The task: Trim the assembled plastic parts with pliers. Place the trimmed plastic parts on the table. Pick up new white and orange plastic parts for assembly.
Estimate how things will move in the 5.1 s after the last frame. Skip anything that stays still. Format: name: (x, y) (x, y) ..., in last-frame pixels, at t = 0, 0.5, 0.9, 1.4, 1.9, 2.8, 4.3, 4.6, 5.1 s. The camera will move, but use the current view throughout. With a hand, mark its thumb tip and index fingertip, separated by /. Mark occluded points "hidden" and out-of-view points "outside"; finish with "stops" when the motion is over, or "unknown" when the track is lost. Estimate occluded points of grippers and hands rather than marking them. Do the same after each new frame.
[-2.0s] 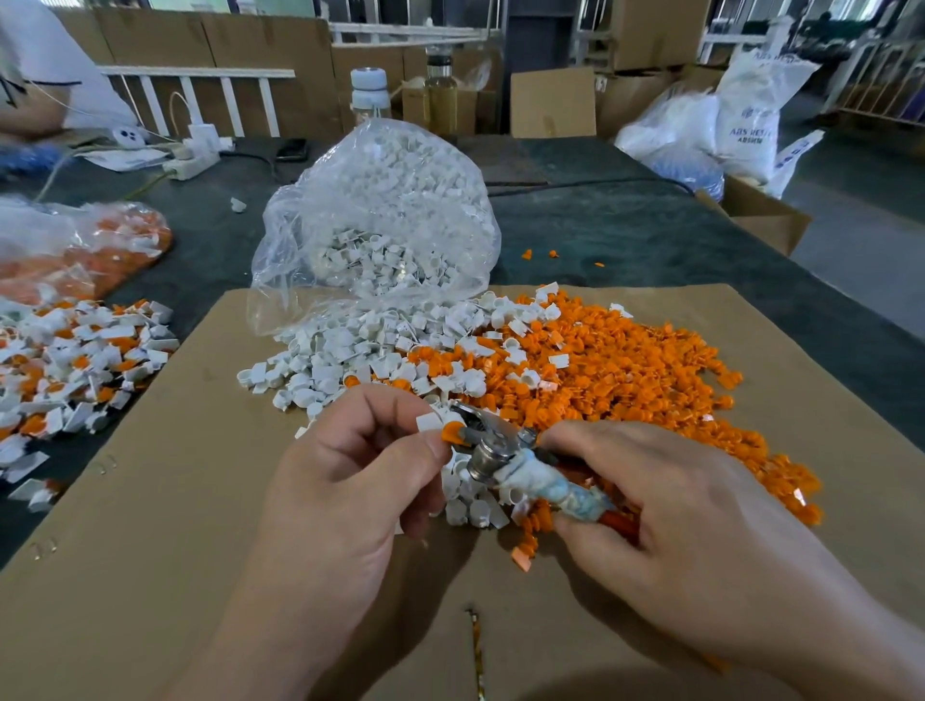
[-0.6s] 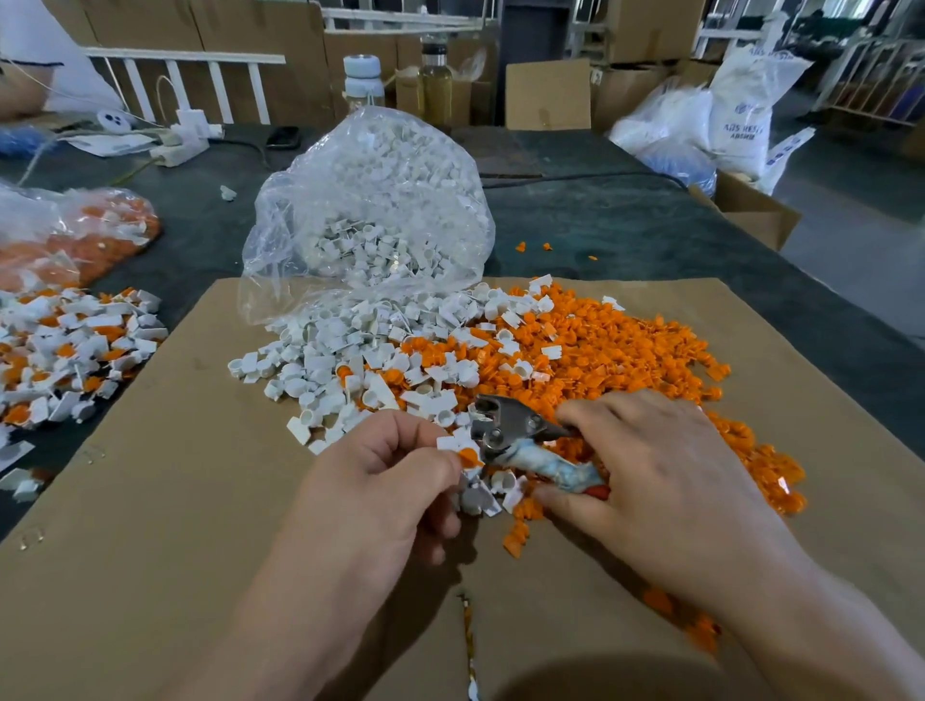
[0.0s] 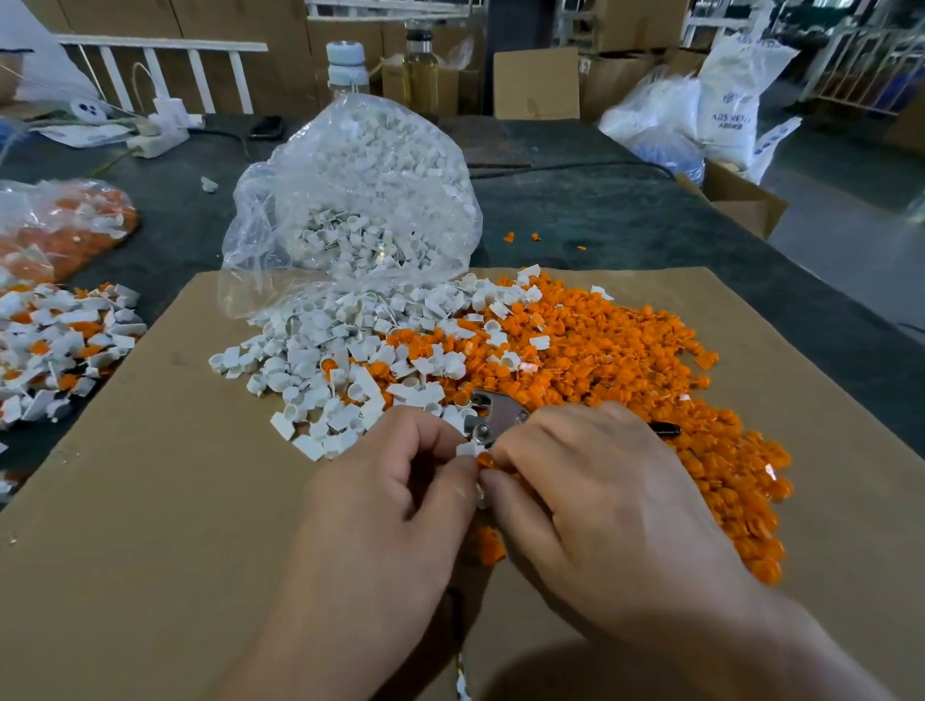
assembled white and orange plastic part: (476, 455) (490, 449) (500, 448) (478, 456) (477, 480) (483, 461) hidden hidden hidden
small white plastic part: hidden hidden hidden hidden hidden hidden (422, 466) (443, 457) (449, 444)
left hand: (478, 463)/(480, 442) (499, 457)/(498, 442) (498, 468)/(505, 456) (475, 454)/(475, 501) (528, 500)/(487, 485) (497, 484)/(491, 476) (445, 477)/(430, 465) (468, 463)/(456, 446) (506, 461)/(457, 421)
right hand: (490, 459)/(511, 478) (500, 445)/(532, 495) (501, 446)/(519, 496) (492, 466)/(506, 490) (484, 482)/(497, 510) (496, 444)/(508, 507) (463, 503)/(487, 513) (474, 477)/(477, 472) (500, 457)/(480, 428)

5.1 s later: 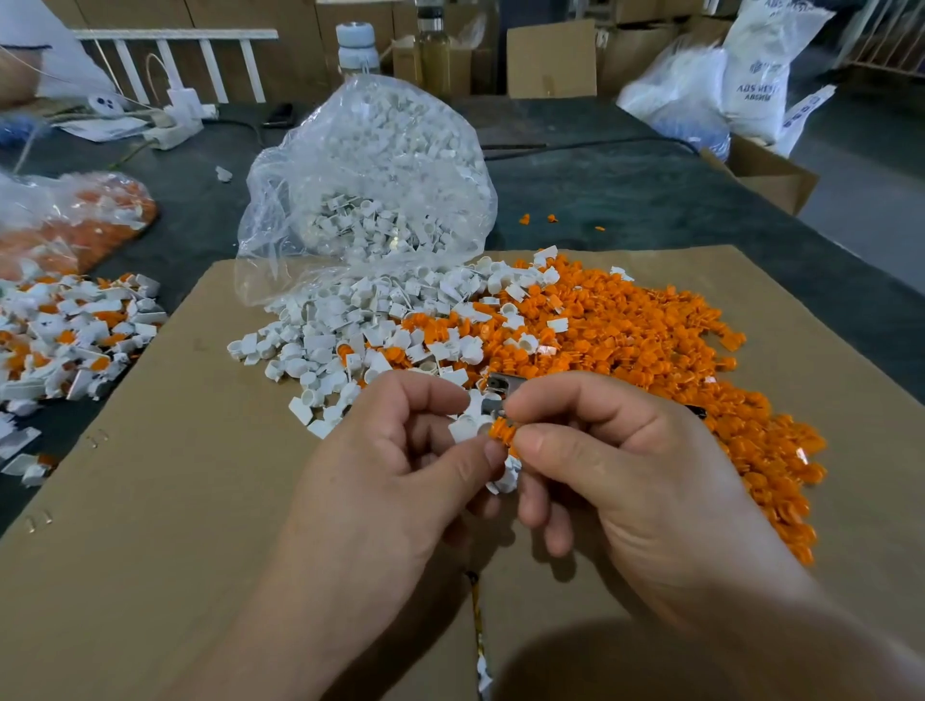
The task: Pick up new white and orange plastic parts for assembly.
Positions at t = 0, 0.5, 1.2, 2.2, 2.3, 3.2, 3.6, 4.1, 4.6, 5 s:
small white plastic part: (467, 426) (483, 420) (460, 407) (429, 438) (433, 438) (480, 439) (476, 439) (480, 434) (481, 438) (485, 450)
small orange plastic part: (502, 431) (504, 425) (554, 519) hidden hidden hidden hidden hidden hidden hidden
small orange plastic part: hidden hidden hidden hidden hidden hidden hidden (502, 438) (506, 450) (511, 466)
left hand: (526, 443)/(474, 403) (491, 438)/(490, 409) (470, 413)/(467, 409) (434, 432)/(426, 456) (439, 429)/(431, 456) (493, 447)/(485, 436) (492, 450)/(499, 427) (506, 457)/(486, 440) (510, 459)/(493, 436) (509, 483)/(507, 459)
right hand: (519, 439)/(499, 410) (511, 440)/(495, 425) (521, 430)/(512, 416) (507, 497)/(535, 481) (506, 495)/(534, 489) (498, 459)/(489, 450) (499, 448)/(470, 432) (501, 450)/(483, 392) (511, 442)/(488, 428) (510, 444)/(483, 429)

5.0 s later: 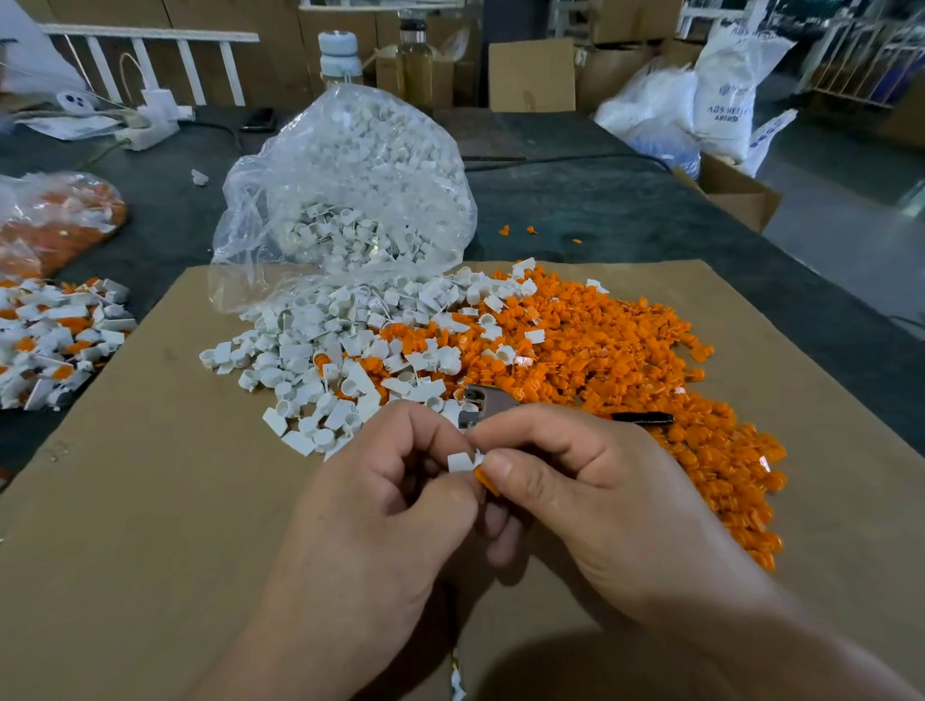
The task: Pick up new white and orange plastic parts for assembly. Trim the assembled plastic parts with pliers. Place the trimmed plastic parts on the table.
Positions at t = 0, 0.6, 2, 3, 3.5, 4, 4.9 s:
pliers with red handles and cloth wrap: (494, 402) (522, 433) (503, 447) (506, 445) (533, 461) (518, 452) (498, 417)
small white plastic part: (461, 463) (409, 416) (396, 400) (409, 407) (443, 425) (411, 413) (469, 447)
small orange plastic part: (486, 478) (429, 420) (421, 402) (434, 411) (466, 431) (435, 420) (480, 441)
left hand: (484, 495)/(482, 471) (425, 446)/(425, 446) (419, 421)/(415, 423) (431, 426)/(422, 428) (443, 440)/(450, 431) (416, 427)/(419, 424) (485, 451)/(469, 465)
right hand: (485, 457)/(459, 441) (532, 466)/(538, 377) (546, 500)/(499, 429) (525, 494)/(495, 416) (519, 504)/(566, 492) (497, 490)/(527, 451) (489, 442)/(508, 481)

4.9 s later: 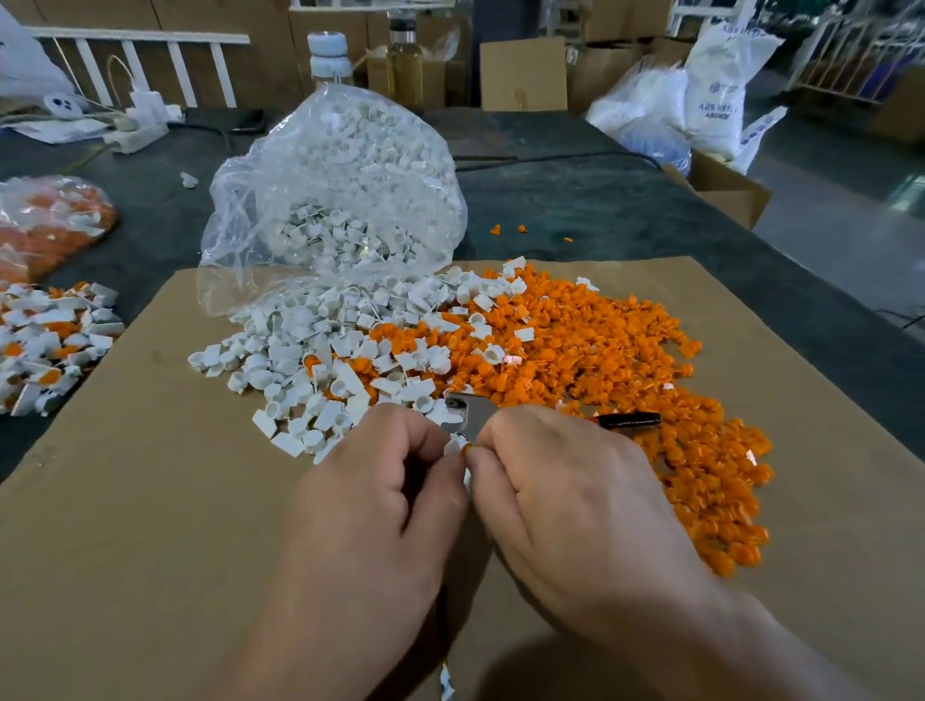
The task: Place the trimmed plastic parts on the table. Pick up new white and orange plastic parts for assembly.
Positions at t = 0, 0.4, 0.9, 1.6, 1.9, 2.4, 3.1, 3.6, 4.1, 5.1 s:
small white plastic part: (455, 445) (471, 434) (471, 441) (469, 441) (436, 425) hidden hidden hidden hidden hidden
small orange plastic part: (466, 439) (486, 448) (476, 444) (461, 439) (455, 437) hidden hidden hidden hidden hidden
left hand: (470, 449)/(455, 463) (485, 458)/(471, 463) (465, 451)/(468, 474) (483, 470)/(469, 455) (462, 467)/(439, 478) (304, 359)/(322, 375) (454, 505)/(448, 460) (451, 448)/(455, 442) (444, 461)/(446, 432) (435, 449)/(443, 443)
right hand: (476, 440)/(495, 479) (485, 448)/(500, 491) (478, 445)/(491, 475) (486, 443)/(492, 487) (488, 438)/(491, 473) (439, 512)/(439, 475) (444, 498)/(443, 471) (460, 452)/(460, 483) (462, 452)/(466, 477) (564, 403)/(564, 388)

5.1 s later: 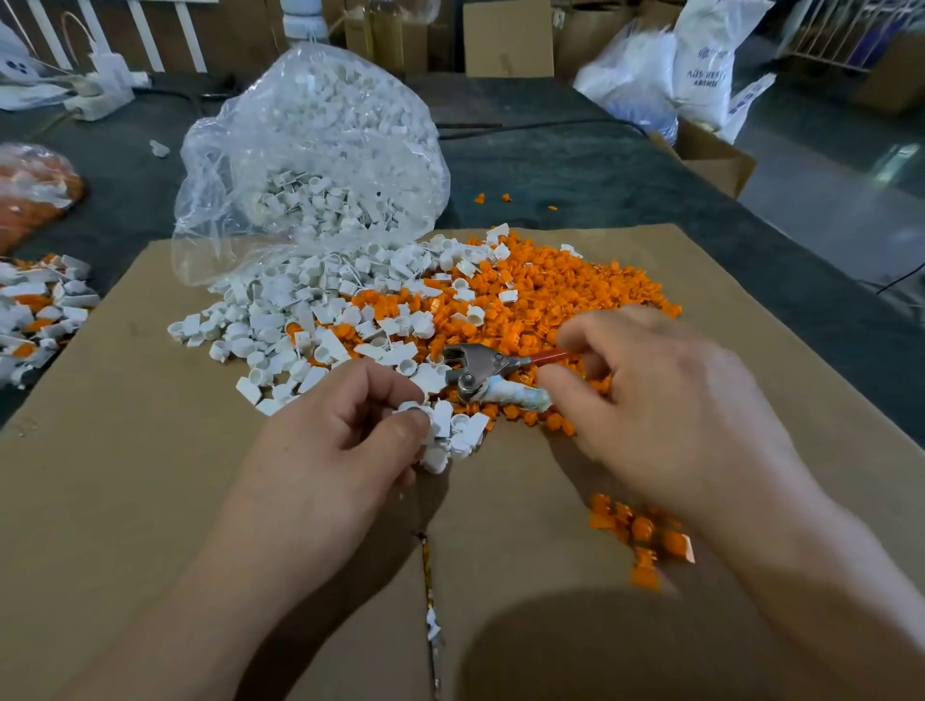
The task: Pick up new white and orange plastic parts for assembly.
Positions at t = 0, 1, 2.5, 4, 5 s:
small white plastic part: (415, 411) (416, 415) (426, 428) (409, 386) (417, 395)
left hand: (418, 407)/(425, 401) (424, 413)/(431, 405) (439, 425)/(442, 427) (432, 405)/(421, 364) (448, 420)/(435, 397)
right hand: (542, 358)/(543, 346) (605, 588)/(625, 419) (520, 382)/(518, 386) (462, 386)/(447, 377) (456, 399)/(439, 384)

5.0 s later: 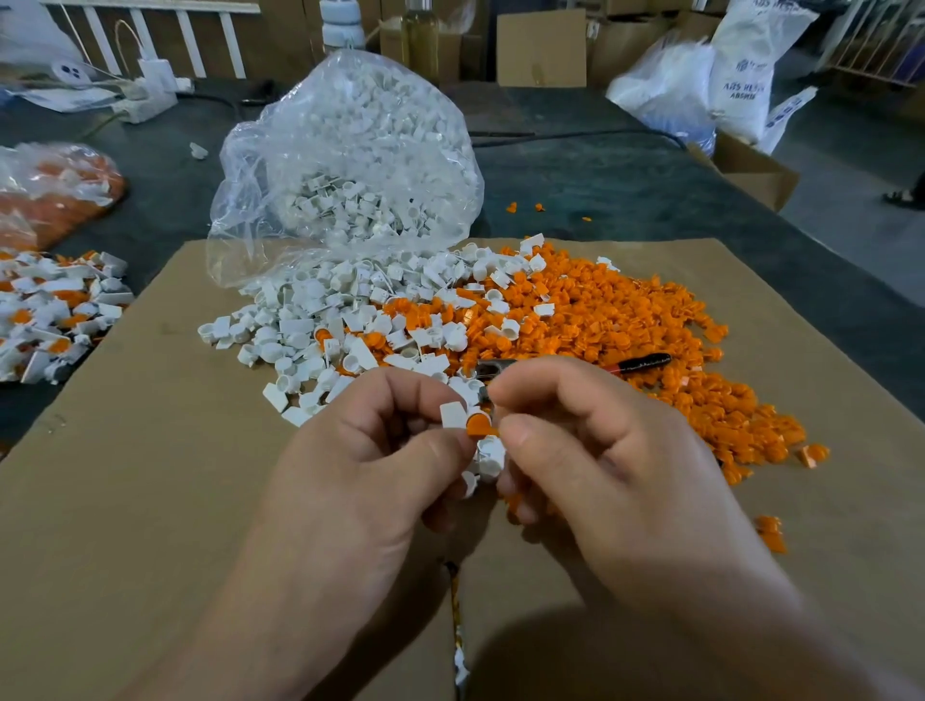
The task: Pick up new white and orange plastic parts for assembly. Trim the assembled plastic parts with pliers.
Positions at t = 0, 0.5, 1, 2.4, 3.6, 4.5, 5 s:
pliers with red handles and cloth wrap: (503, 369) (503, 369) (558, 388) (547, 381) (522, 427) stops
small white plastic part: (454, 415) (473, 440) (422, 406) (392, 373) (412, 382) (417, 390) (426, 387)
small orange plastic part: (480, 425) (492, 459) (446, 416) (418, 378) (437, 391) (442, 403) (452, 401)
left hand: (485, 444)/(473, 419) (494, 480)/(489, 444) (466, 444)/(439, 423) (433, 408)/(409, 389) (449, 412)/(434, 395) (434, 411)/(437, 393) (434, 409)/(443, 398)
right hand: (499, 425)/(480, 406) (484, 439)/(468, 428) (555, 413)/(533, 331) (571, 431)/(544, 379) (564, 473)/(526, 409) (567, 472)/(517, 404) (571, 469)/(530, 408)

